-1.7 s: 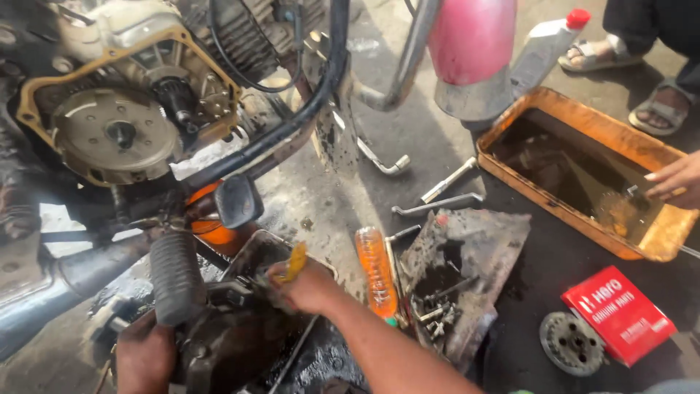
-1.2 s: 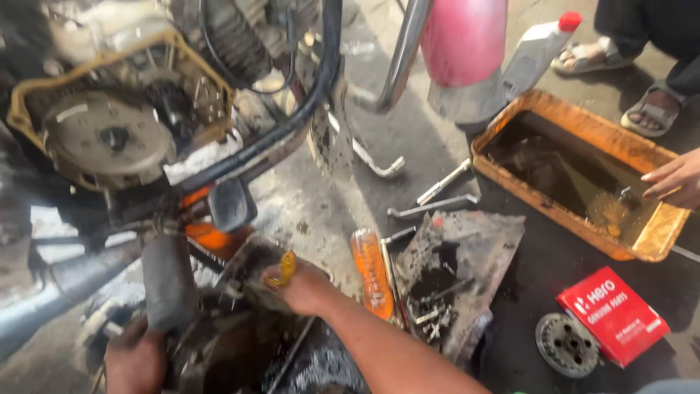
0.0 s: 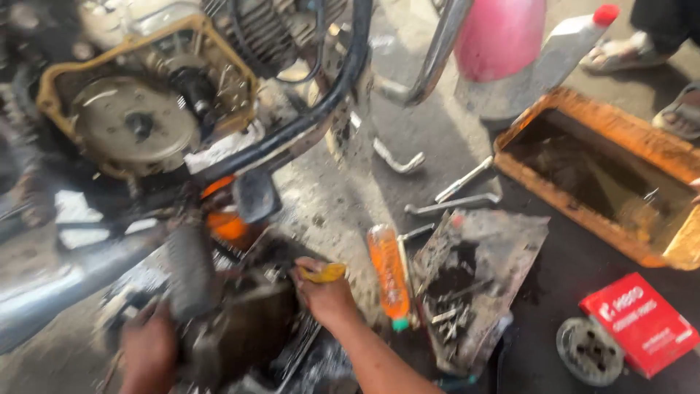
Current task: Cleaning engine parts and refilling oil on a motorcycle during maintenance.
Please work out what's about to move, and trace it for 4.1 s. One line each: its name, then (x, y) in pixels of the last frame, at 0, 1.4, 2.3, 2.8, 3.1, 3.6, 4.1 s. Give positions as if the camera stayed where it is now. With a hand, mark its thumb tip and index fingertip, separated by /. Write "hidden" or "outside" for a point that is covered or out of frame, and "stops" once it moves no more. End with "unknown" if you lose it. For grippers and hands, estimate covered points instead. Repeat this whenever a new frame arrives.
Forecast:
yellow-handled brush: (319, 275) (329, 294) (333, 300) (334, 304) (322, 256) stops
clear plastic bottle with green cap: (388, 274) (388, 274) (388, 274) (388, 274) (375, 263) (378, 229) (403, 160)
metal engine clutch cover: (241, 326) hidden hidden (231, 272) (252, 290) (260, 290) (256, 298)
right hand: (297, 288)/(293, 271) (298, 306)/(301, 287) (279, 313)/(287, 289) (329, 291)/(366, 289) (352, 267)/(387, 246) (369, 219)/(380, 226) (378, 175)/(398, 156)

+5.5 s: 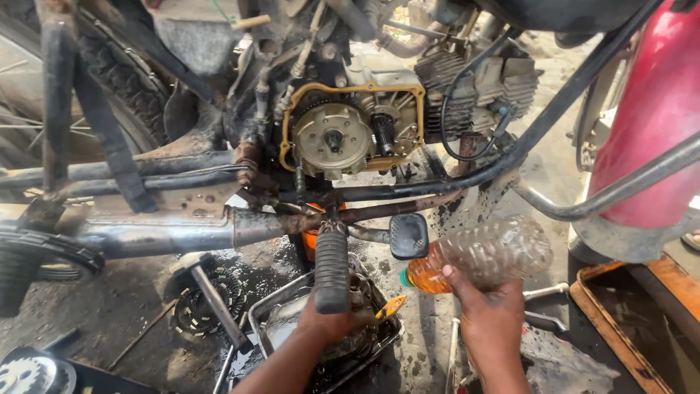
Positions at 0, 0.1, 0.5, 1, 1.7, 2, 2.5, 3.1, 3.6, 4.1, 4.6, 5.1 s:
clear plastic bottle with green cap: (479, 256) (475, 256) (479, 255) (485, 255) (492, 256) (502, 265) (507, 266) (508, 282) (511, 281) (500, 280) (493, 278) (489, 279)
metal engine clutch cover: (323, 334) (323, 325) (347, 325) (345, 328) (342, 325) (349, 325) (359, 325) (343, 332) (344, 329) (334, 322) stops
left hand: (377, 323)/(349, 277) (368, 299)/(351, 270) (374, 268)/(362, 255) (366, 273)/(360, 273) (381, 311)/(378, 307) (385, 307)/(379, 299) (381, 294)/(375, 286) (397, 392)/(376, 325) outside/(402, 325) (393, 315)/(390, 304) (395, 312)/(387, 311) (398, 310)/(390, 310)
right hand: (450, 271)/(470, 259) (447, 271)/(463, 264) (452, 268)/(471, 257) (455, 265)/(469, 262) (464, 271)/(480, 261) (471, 274)/(488, 267) (481, 280)/(497, 269) (482, 299)/(499, 279) (491, 309)/(510, 281) (475, 299)/(490, 288) (470, 291)/(485, 283) (467, 292)/(481, 286)

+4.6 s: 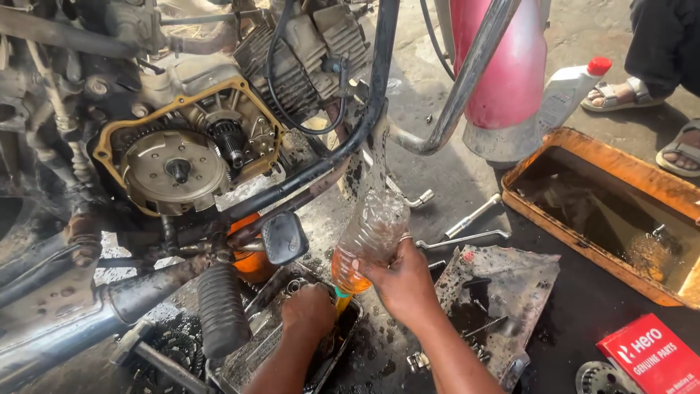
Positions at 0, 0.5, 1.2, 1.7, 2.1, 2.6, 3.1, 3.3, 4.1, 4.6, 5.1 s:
clear plastic bottle with green cap: (370, 241) (370, 243) (368, 250) (362, 257) (346, 266) (332, 271) (339, 313) (350, 315) (354, 298) (343, 302) (339, 302)
metal engine clutch cover: (271, 339) (271, 340) (271, 342) (267, 344) (269, 345) (250, 355) (244, 374) (243, 370) (259, 369) (259, 365) (271, 364)
left hand: (326, 303)/(320, 304) (326, 300)/(323, 302) (332, 325)/(327, 312) (322, 337)/(321, 312) (318, 390)/(283, 331) (319, 371)/(284, 328) outside/(283, 354) outside/(283, 349) outside/(210, 359) (283, 387)/(216, 357) outside/(311, 346)
right hand: (356, 263)/(372, 246) (357, 263)/(371, 249) (356, 271)/(372, 241) (350, 277)/(366, 254) (336, 286)/(354, 264) (319, 304)/(339, 283) (320, 349)/(341, 336) (328, 344)/(348, 335) (335, 321)/(356, 305) (323, 325)/(344, 308) (321, 332)/(339, 311)

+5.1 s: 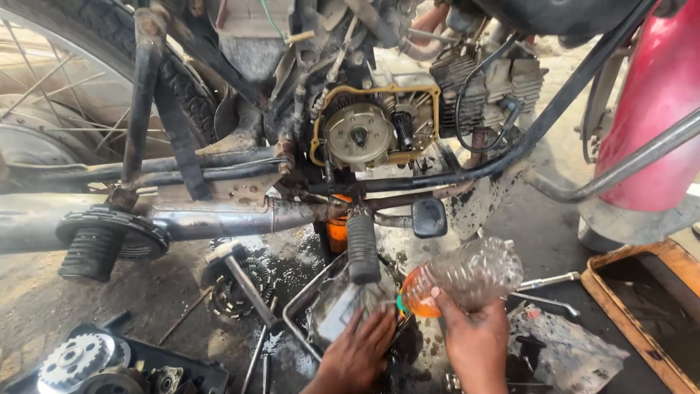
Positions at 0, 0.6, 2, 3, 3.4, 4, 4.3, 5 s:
clear plastic bottle with green cap: (462, 279) (463, 289) (470, 303) (436, 285) (467, 279) (516, 286) (493, 282) (499, 284)
metal engine clutch cover: (352, 310) (359, 309) (367, 311) (358, 303) (360, 300) (371, 320) (353, 309) (360, 318)
left hand: (388, 357)/(391, 312) (381, 348)/(357, 287) (357, 351)/(353, 289) (350, 303)/(324, 274) (345, 299)/(325, 278) (365, 314)/(375, 283) (381, 331)/(402, 295) (385, 351)/(379, 330)
right hand: (439, 295)/(455, 287) (440, 297)/(454, 281) (449, 309)/(466, 297) (412, 300)/(432, 276) (445, 288)/(476, 269) (488, 295)/(503, 284) (470, 294)/(491, 288) (480, 295)/(497, 298)

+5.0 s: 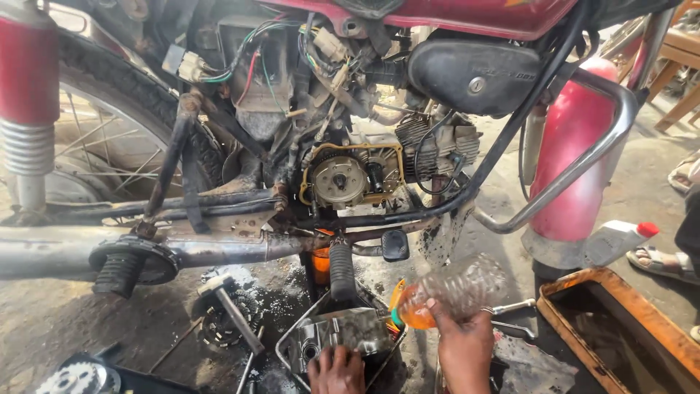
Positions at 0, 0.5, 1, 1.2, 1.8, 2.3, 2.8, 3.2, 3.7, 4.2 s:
clear plastic bottle with green cap: (451, 294) (432, 305) (405, 314) (398, 313) (422, 311) (454, 289) (399, 290) (402, 292) (410, 286) (412, 286)
metal engine clutch cover: (343, 337) (344, 349) (347, 356) (349, 355) (358, 352) (356, 339) (346, 335) (353, 339) stops
left hand: (365, 367)/(360, 348) (374, 373)/(355, 368) (360, 369)/(305, 371) (355, 367)/(311, 372) (342, 374)/(320, 364) (319, 351)/(311, 332) (340, 324)/(291, 330) (303, 321)/(300, 337) (346, 303)/(313, 288) (374, 331)/(343, 319)
right hand: (436, 303)/(450, 306) (417, 319)/(430, 308) (390, 329)/(402, 311) (379, 325)/(396, 308) (405, 317)/(425, 302) (437, 292)/(456, 283) (384, 297)/(397, 286) (385, 299)/(407, 288) (392, 291)/(411, 278) (397, 291)/(418, 276)

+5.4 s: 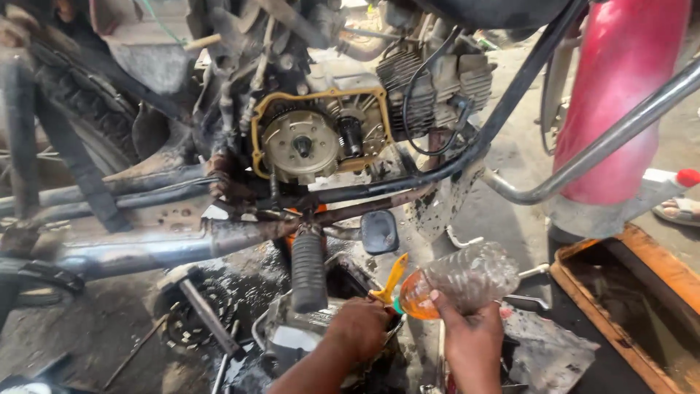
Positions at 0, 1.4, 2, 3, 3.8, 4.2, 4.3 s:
clear plastic bottle with green cap: (457, 281) (480, 299) (507, 312) (470, 301) (466, 296) (472, 297) (476, 298)
metal engine clutch cover: (315, 334) (329, 326) (333, 336) (329, 341) (322, 321) (318, 325) (315, 324)
left hand: (391, 335)/(384, 326) (388, 349)/(390, 332) (397, 350)/(399, 335) (388, 357)/(368, 312) (385, 325)/(389, 309) (393, 310)/(392, 306) (390, 306)/(387, 302)
right hand: (442, 296)/(452, 289) (471, 304)/(471, 305) (511, 313)/(501, 309) (453, 312)/(468, 305) (445, 306)/(459, 313) (454, 304)/(467, 314) (454, 304)/(468, 319)

